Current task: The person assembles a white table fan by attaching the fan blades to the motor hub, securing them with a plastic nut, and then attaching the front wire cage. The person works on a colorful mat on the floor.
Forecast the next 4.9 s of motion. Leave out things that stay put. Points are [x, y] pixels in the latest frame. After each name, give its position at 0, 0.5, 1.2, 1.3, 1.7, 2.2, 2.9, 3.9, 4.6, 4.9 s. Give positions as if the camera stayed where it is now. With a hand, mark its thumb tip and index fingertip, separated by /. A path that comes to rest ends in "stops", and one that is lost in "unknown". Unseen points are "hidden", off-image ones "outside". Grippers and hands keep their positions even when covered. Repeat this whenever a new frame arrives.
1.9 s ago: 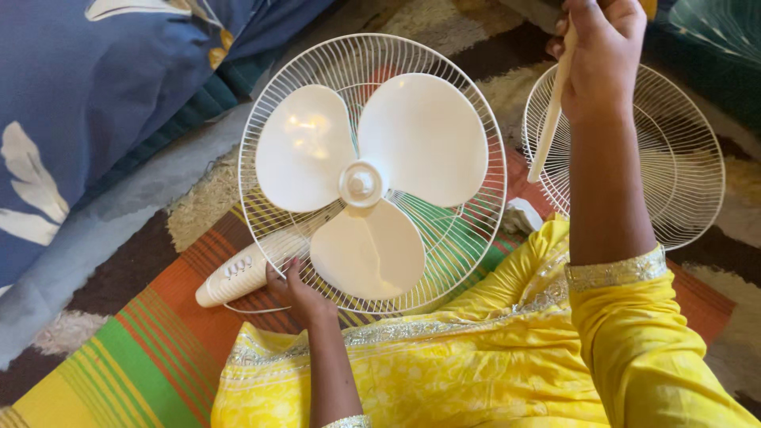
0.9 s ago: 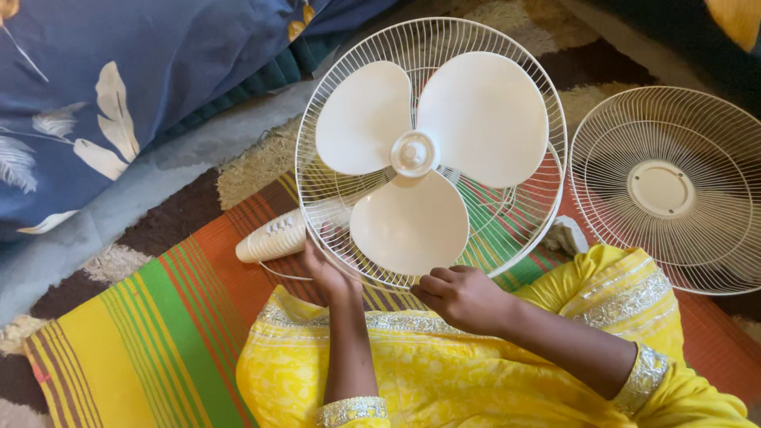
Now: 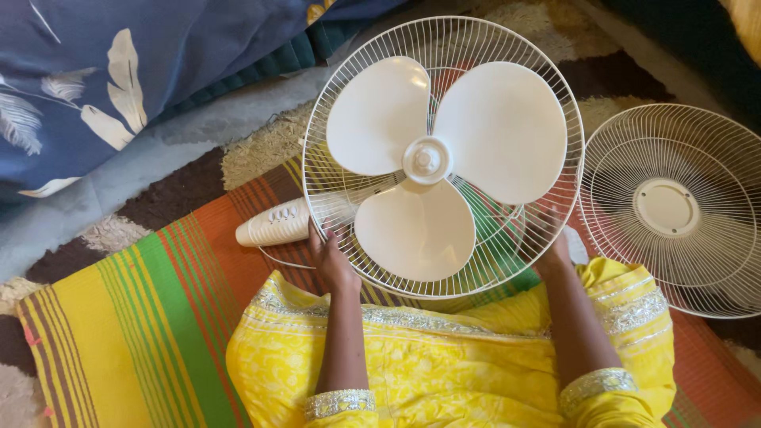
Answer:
white table fan with blades and rear cage: [427, 160] [438, 221] [438, 219] [440, 220] [426, 215] [422, 210] [422, 214] [419, 215] [420, 214] [426, 213]
white plastic rim ring: [440, 190] [443, 196] [453, 191] [455, 193] [437, 187] [428, 175] [427, 185] [428, 186] [426, 183] [433, 182]
left hand: [331, 233]/[312, 215] [331, 250]/[322, 236] [327, 236]/[307, 213] [324, 225]/[299, 206] [304, 194]/[295, 187] [305, 191]/[306, 187] [302, 199]/[300, 187] [302, 192]/[300, 185] [306, 201]/[307, 198] [314, 211]/[311, 204]
right hand: [549, 207]/[539, 207] [562, 207]/[557, 193] [589, 200]/[589, 200] [590, 195]/[594, 196] [548, 123]/[557, 125] [479, 61]/[478, 53] [484, 72]/[489, 71] [481, 79]/[486, 75] [521, 103]/[515, 93] [549, 122]/[548, 113]

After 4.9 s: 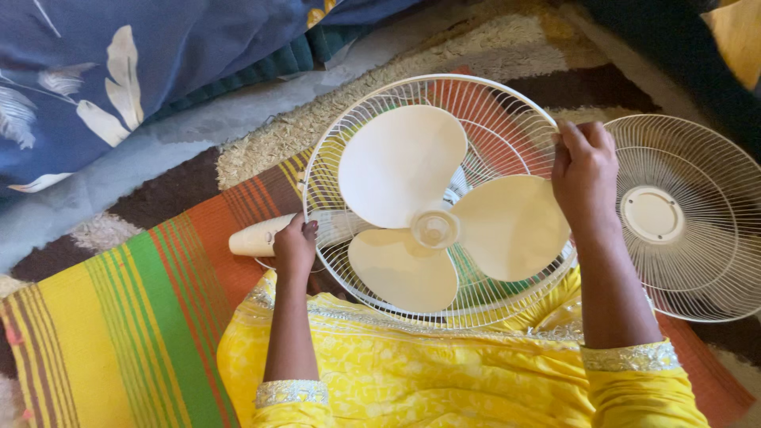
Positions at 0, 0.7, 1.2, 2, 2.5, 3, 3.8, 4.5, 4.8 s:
white table fan with blades and rear cage: [434, 228] [445, 219] [436, 215] [430, 170] [427, 166] [432, 170] [459, 237] stops
white plastic rim ring: [440, 195] [441, 188] [433, 179] [430, 160] [435, 160] [440, 158] [525, 178] outside outside
left hand: [314, 223]/[311, 216] [320, 228]/[312, 214] [317, 231]/[304, 215] [319, 224]/[308, 212] [389, 284]/[375, 272] [384, 295]/[379, 297] [342, 231]/[338, 217] [566, 245]/[561, 216] [604, 273]/[621, 235]
right hand: [561, 137]/[560, 128] [583, 189]/[593, 177] [576, 231]/[589, 217] [572, 155]/[577, 157] [577, 150]/[580, 139] [578, 159]/[579, 161] [683, 168]/[676, 153] [664, 244]/[702, 209] [683, 259]/[705, 217]

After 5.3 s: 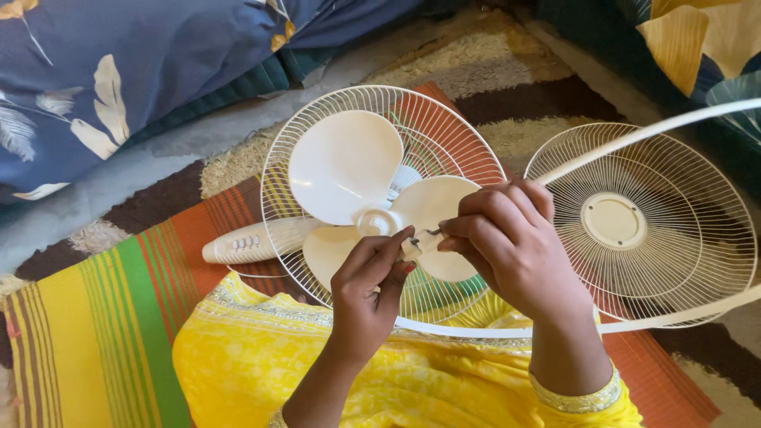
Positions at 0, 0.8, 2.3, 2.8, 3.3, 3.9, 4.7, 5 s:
white plastic rim ring: [606, 220] [439, 239] [494, 354] outside [376, 126] [374, 108] [362, 99] [358, 93]
left hand: [407, 262]/[411, 228] [285, 284]/[283, 251] [333, 349]/[299, 303] [358, 175]/[352, 162] [357, 111]/[351, 89] [350, 92]/[346, 74] [370, 133]/[368, 122] [381, 135]/[379, 108]
right hand: [442, 247]/[449, 226] [273, 281]/[250, 247] [325, 346]/[314, 330] [389, 168]/[385, 160] [370, 95]/[369, 90] [360, 81]/[360, 65] [389, 127]/[390, 120] [390, 125]/[390, 120]

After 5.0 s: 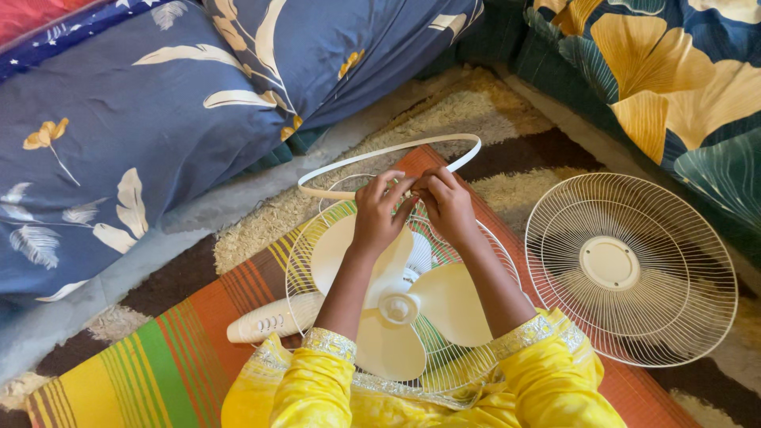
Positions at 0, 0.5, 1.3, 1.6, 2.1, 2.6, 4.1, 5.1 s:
white plastic rim ring: [390, 166] [388, 171] [372, 177] [374, 177] [376, 181] [375, 186] stops
left hand: [414, 200]/[411, 178] [411, 201]/[411, 182] [395, 197]/[400, 189] [411, 204]/[407, 190] [403, 204]/[401, 197] [395, 205]/[397, 194] [395, 206]/[394, 198] [389, 209]/[394, 200]
right hand: [420, 190]/[419, 186] [422, 190]/[420, 187] [420, 188]/[419, 186] [420, 192]/[419, 187] [421, 193]/[418, 189] [416, 194]/[415, 190] [409, 204]/[405, 194] [409, 202]/[408, 195]

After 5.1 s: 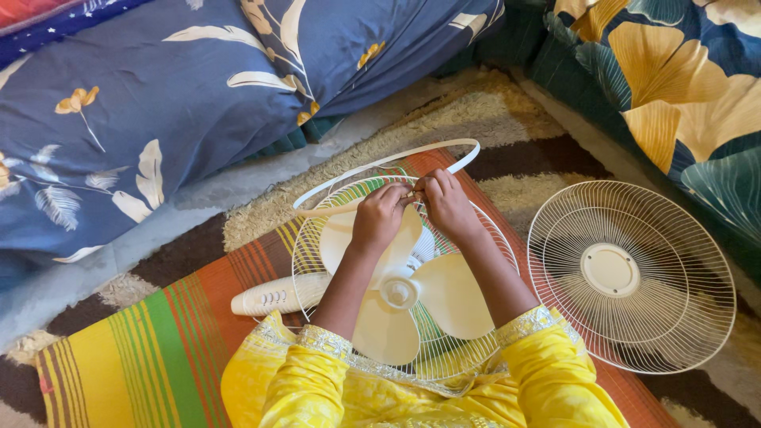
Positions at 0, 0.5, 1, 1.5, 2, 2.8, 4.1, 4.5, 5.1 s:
left hand: [401, 199]/[407, 189] [401, 202]/[407, 190] [406, 200]/[407, 193] [400, 204]/[407, 193] [406, 205]/[407, 196] [406, 208]/[409, 199] [410, 212]/[411, 204] [411, 214]/[411, 208] [422, 219]/[418, 206]
right hand: [421, 193]/[421, 186] [423, 196]/[422, 189] [424, 193]/[424, 186] [420, 199]/[419, 191] [421, 202]/[421, 195] [423, 204]/[423, 196] [425, 208]/[424, 201] [425, 209]/[427, 203] [431, 213]/[435, 211]

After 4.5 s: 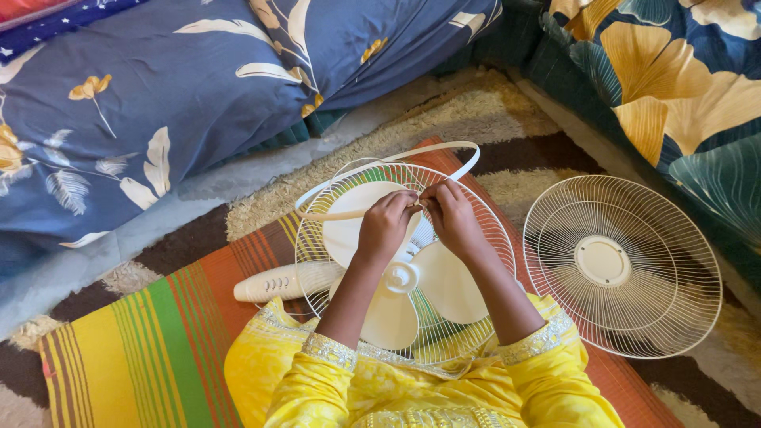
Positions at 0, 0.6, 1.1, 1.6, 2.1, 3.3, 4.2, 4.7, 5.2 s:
white plastic rim ring: [386, 180] [391, 174] [394, 150] [388, 129] [389, 134] [385, 149] [385, 153] [387, 159] [389, 169]
left hand: [412, 207]/[412, 201] [423, 212]/[419, 198] [414, 216]/[422, 199] [419, 231]/[422, 216] [423, 236]/[423, 218] [421, 241]/[417, 224] [423, 247]/[418, 230] [422, 246]/[417, 229] [417, 239]/[416, 214]
right hand: [426, 201]/[428, 196] [432, 205]/[436, 204] [435, 212]/[441, 204] [431, 227]/[435, 225] [434, 232]/[431, 245] [430, 240]/[424, 248] [429, 239]/[434, 238] [430, 242]/[426, 236] [432, 240]/[423, 226]

